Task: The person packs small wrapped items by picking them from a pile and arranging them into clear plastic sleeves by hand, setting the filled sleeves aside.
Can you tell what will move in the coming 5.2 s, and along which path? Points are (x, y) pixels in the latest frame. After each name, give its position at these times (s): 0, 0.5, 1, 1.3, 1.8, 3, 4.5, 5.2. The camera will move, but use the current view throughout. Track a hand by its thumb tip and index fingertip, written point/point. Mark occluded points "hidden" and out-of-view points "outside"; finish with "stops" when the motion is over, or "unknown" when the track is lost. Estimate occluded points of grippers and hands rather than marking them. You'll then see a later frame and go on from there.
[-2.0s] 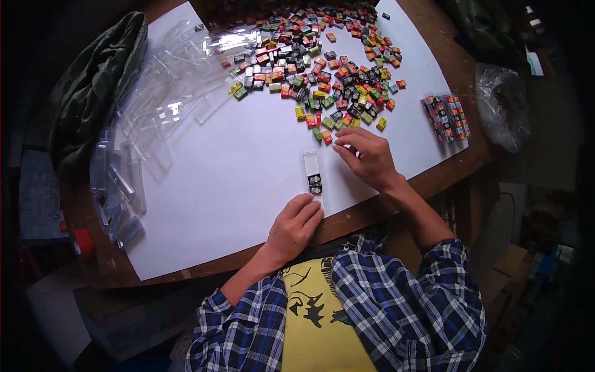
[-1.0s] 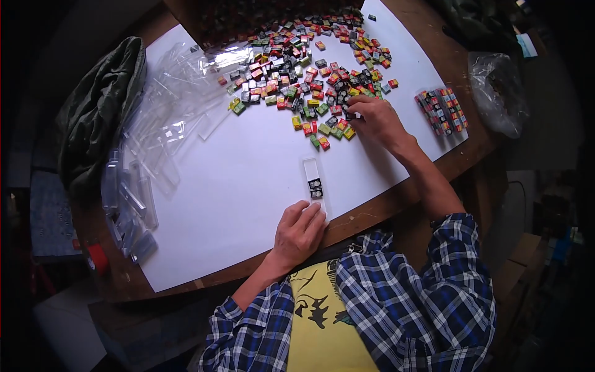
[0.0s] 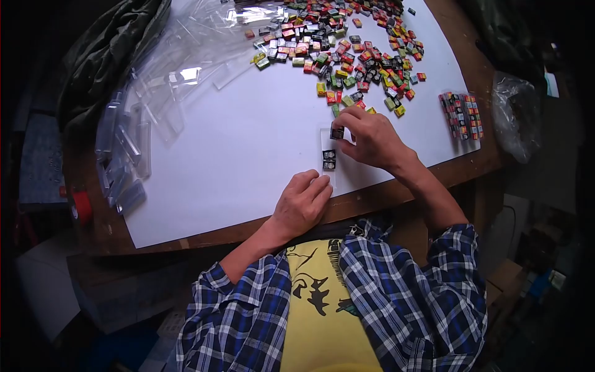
green wrapped item: (336, 110) (336, 110) (336, 110) (336, 110) (336, 107) (328, 141) (330, 140) (329, 135)
light green wrapped item: hidden hidden hidden hidden hidden (362, 112) (334, 175) (332, 172)
red and orange wrapped item: hidden hidden hidden hidden hidden (351, 108) (351, 108) (330, 142)
right hand: (342, 139)/(339, 127) (352, 109)/(354, 103) (358, 101)/(357, 95) (347, 119)/(346, 111) (341, 110)/(340, 102) (362, 120)/(366, 113) (349, 130)/(354, 122) (335, 150)/(336, 144)

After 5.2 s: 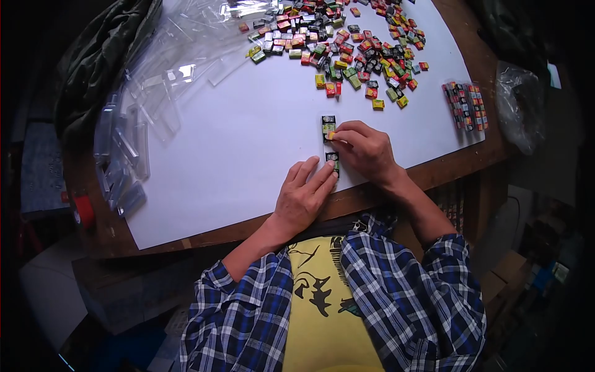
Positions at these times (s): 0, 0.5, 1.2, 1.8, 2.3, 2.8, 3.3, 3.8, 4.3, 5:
clear plastic sleeve: (331, 146) (331, 146) (426, 108) (461, 106) stops
clear plastic sleeve: (229, 70) (229, 70) (229, 70) (229, 70) (233, 67) (275, 109) (312, 137) (319, 137) (328, 160) (310, 151)
pair of black wrapped items: (329, 128) (329, 130) (428, 96) hidden hidden hidden hidden hidden hidden hidden
green wrapped item: (329, 128) (329, 130) (428, 96) hidden hidden hidden hidden hidden hidden hidden
red and orange wrapped item: (331, 136) (330, 148) hidden hidden hidden hidden hidden hidden hidden hidden
yellow wrapped item: (254, 51) (254, 51) (254, 51) (254, 51) (254, 51) (299, 108) (335, 142) (346, 137) (356, 133) (357, 135)
left hand: (330, 186)/(332, 174) (328, 190)/(333, 176) (332, 195)/(340, 189) (333, 192)/(340, 185) (236, 84)/(225, 67) (266, 129)/(260, 118) (290, 148)/(291, 136) (295, 154)/(301, 139) (298, 164)/(308, 148) (343, 193)/(364, 189)
right hand: (336, 144)/(337, 138) (334, 152)/(334, 145) (428, 118)/(433, 114) (457, 113)/(461, 108) (393, 129)/(393, 124) (393, 133)/(395, 125) (338, 147)/(337, 134) (344, 140)/(342, 124) (348, 165)/(346, 149) (357, 141)/(361, 129)

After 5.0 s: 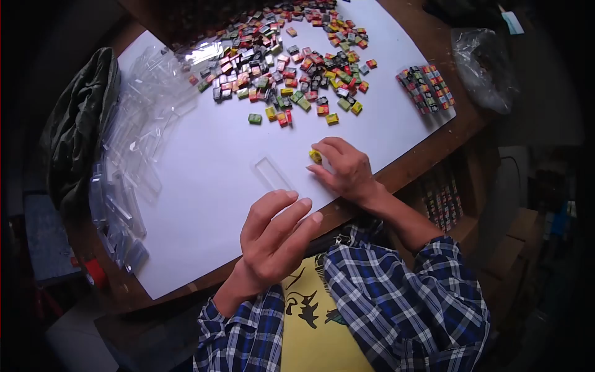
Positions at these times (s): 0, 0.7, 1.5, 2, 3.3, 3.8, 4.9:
clear plastic sleeve: (275, 179) (275, 179) (275, 179) (280, 181) (297, 170) (302, 164) (301, 165)
pair of red wrapped items: hidden hidden (284, 118) (287, 122) (308, 153) (304, 171) (303, 170)
left hand: (301, 221)/(315, 214) (303, 222)/(314, 214) (284, 217)/(282, 207) (301, 217)/(299, 207) (302, 207)/(304, 198) (304, 206)/(308, 195) (304, 205)/(309, 195)
right hand: (317, 162)/(318, 150) (400, 98)/(399, 91) (300, 130)/(299, 118) (290, 126)/(288, 115) (309, 159)/(305, 149) (344, 94)/(345, 88) (367, 93)/(362, 82)

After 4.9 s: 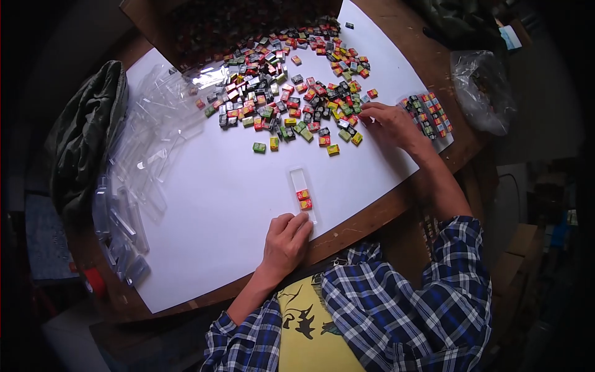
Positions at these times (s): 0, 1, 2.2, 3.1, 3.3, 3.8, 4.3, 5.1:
pair of red wrapped items: (304, 199) (304, 200) (305, 202) (307, 209) stops
pair of red wrapped items: (365, 118) (299, 181) stops
black wrapped item: hidden hidden hidden (362, 132) (330, 160) (306, 211) stops
right hand: (367, 123)/(362, 113) (317, 171)/(315, 161) (304, 182)/(301, 180) (351, 134)/(353, 128) (333, 166)/(334, 161) (313, 217)/(311, 211) (311, 202)/(310, 196) (325, 160)/(325, 151)

